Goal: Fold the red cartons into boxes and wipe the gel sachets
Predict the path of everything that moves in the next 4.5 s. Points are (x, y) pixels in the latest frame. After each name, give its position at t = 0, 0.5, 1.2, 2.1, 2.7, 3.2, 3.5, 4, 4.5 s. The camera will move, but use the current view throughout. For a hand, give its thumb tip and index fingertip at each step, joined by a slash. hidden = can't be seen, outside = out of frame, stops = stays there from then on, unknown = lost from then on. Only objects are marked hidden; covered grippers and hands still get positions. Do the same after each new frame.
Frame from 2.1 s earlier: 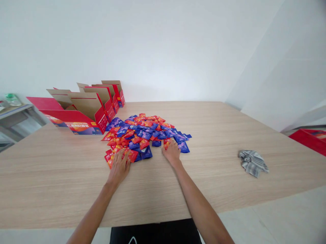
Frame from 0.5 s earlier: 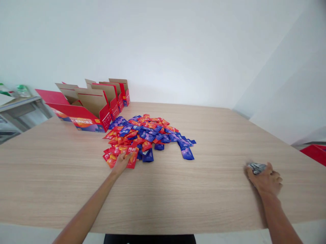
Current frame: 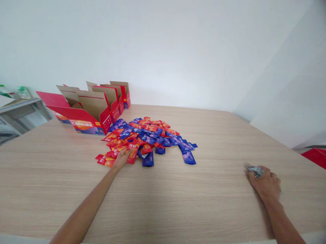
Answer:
grey striped cloth: (256, 171) (199, 165) (155, 196) (173, 184) (164, 189) (163, 193) (170, 188) (172, 186) (172, 187)
red gel sachet: (132, 153) (145, 168) (150, 181) (158, 199) (158, 200) (141, 185) (108, 185) (70, 184) (70, 184)
red gel sachet: (105, 161) (105, 161) (105, 161) (105, 161) (105, 161) (105, 161) (105, 161) (105, 161) (121, 173)
left hand: (135, 148)/(135, 152) (143, 160)/(147, 162) (143, 174)/(153, 177) (161, 189)/(160, 181) (155, 183)/(162, 184) (141, 187)/(142, 179) (108, 186)/(105, 177) (85, 177)/(90, 164) (116, 176)/(121, 172)
right hand: (250, 170)/(256, 167) (196, 164)/(198, 157) (155, 199)/(148, 190) (172, 185)/(172, 176) (168, 193)/(160, 184) (167, 197)/(158, 187) (173, 191)/(165, 182) (174, 189)/(167, 180) (174, 189)/(167, 181)

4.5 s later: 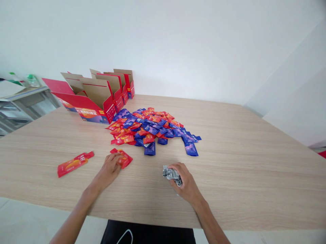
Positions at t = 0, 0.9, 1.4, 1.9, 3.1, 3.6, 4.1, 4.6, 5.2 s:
grey striped cloth: (172, 175) (163, 184) (166, 174) (165, 175) (169, 182) (166, 176) (168, 179) (170, 177) (171, 178)
red gel sachet: (122, 159) (148, 178) (164, 193) (160, 186) (150, 176) (163, 185) (162, 184) (126, 166) (86, 165)
left hand: (119, 162)/(124, 159) (152, 171)/(149, 169) (159, 174)/(165, 174) (156, 171)/(162, 173) (140, 163)/(151, 161) (151, 171)/(160, 169) (154, 173)/(162, 170) (133, 165)/(127, 157) (128, 154)/(129, 154)
right hand: (174, 177)/(168, 169) (164, 188)/(159, 179) (166, 178)/(162, 169) (166, 180)/(161, 171) (168, 186)/(166, 177) (167, 182)/(161, 173) (167, 183)/(162, 175) (171, 181)/(165, 173) (172, 177)/(167, 171)

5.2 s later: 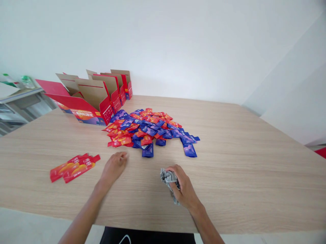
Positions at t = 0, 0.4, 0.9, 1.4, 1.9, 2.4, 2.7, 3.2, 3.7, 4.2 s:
grey striped cloth: (169, 180) (170, 180) (170, 179) (170, 179) (167, 183) (163, 185) (167, 179) (170, 178) (168, 184) (165, 185)
red gel sachet: (120, 142) (120, 142) (118, 140) (115, 138) (135, 154) (154, 175) (160, 182) (163, 182) (156, 175) (156, 170)
left hand: (126, 156)/(127, 156) (139, 143)/(136, 146) unknown
right hand: (170, 179)/(165, 173) (170, 180)/(165, 173) (171, 180)/(166, 173) (172, 181)/(166, 173) (169, 183)/(163, 175) (161, 188)/(158, 178) (165, 180)/(162, 172) (168, 176)/(166, 170) (166, 181)/(163, 174) (164, 187)/(160, 181)

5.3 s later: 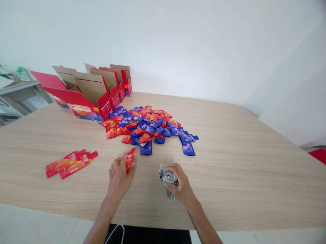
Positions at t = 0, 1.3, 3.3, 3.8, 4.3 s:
grey striped cloth: (168, 178) (169, 177) (167, 184) (170, 173) (162, 187)
red gel sachet: (129, 161) (104, 148) stops
red gel sachet: hidden (125, 130) (158, 171) (158, 181) hidden
left hand: (131, 162)/(126, 154) (132, 126)/(124, 126) (154, 177)/(155, 175) (153, 179)/(159, 176) unknown
right hand: (169, 180)/(164, 172) (171, 180)/(165, 171) (163, 186)/(160, 179) (168, 173)/(166, 165) (160, 189)/(155, 182)

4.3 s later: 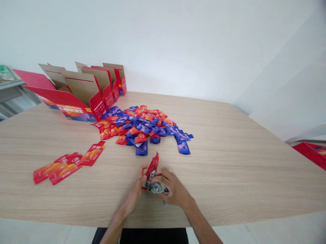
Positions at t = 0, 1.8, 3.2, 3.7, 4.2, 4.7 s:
grey striped cloth: (157, 187) (156, 163) (164, 170) (166, 169) (167, 167) (170, 164)
red gel sachet: hidden (151, 179) hidden (89, 162) stops
red gel sachet: hidden hidden hidden hidden (127, 131) (130, 142)
right hand: (156, 189)/(151, 182) (156, 166)/(149, 160) (163, 167)/(156, 162) (164, 166)/(158, 160) (166, 164)/(160, 159) (169, 160)/(166, 154)

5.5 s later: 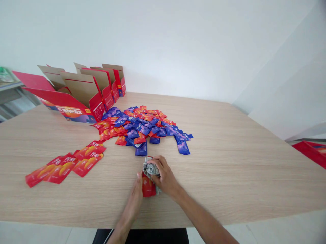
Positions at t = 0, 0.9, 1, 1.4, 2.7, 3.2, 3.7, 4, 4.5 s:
grey striped cloth: (151, 170) (147, 182) (147, 180) (153, 169) (148, 180) (145, 187) (150, 178) (152, 169) (157, 168)
red gel sachet: hidden (144, 169) (144, 169) hidden (144, 175) (140, 170) (143, 175) (141, 178) (109, 161)
right hand: (151, 174)/(146, 165) (145, 186)/(140, 179) (144, 186)/(140, 179) (151, 173)/(148, 167) (143, 185)/(141, 177) (141, 195)/(138, 187) (144, 184)/(141, 178) (149, 174)/(145, 168) (156, 168)/(151, 163)

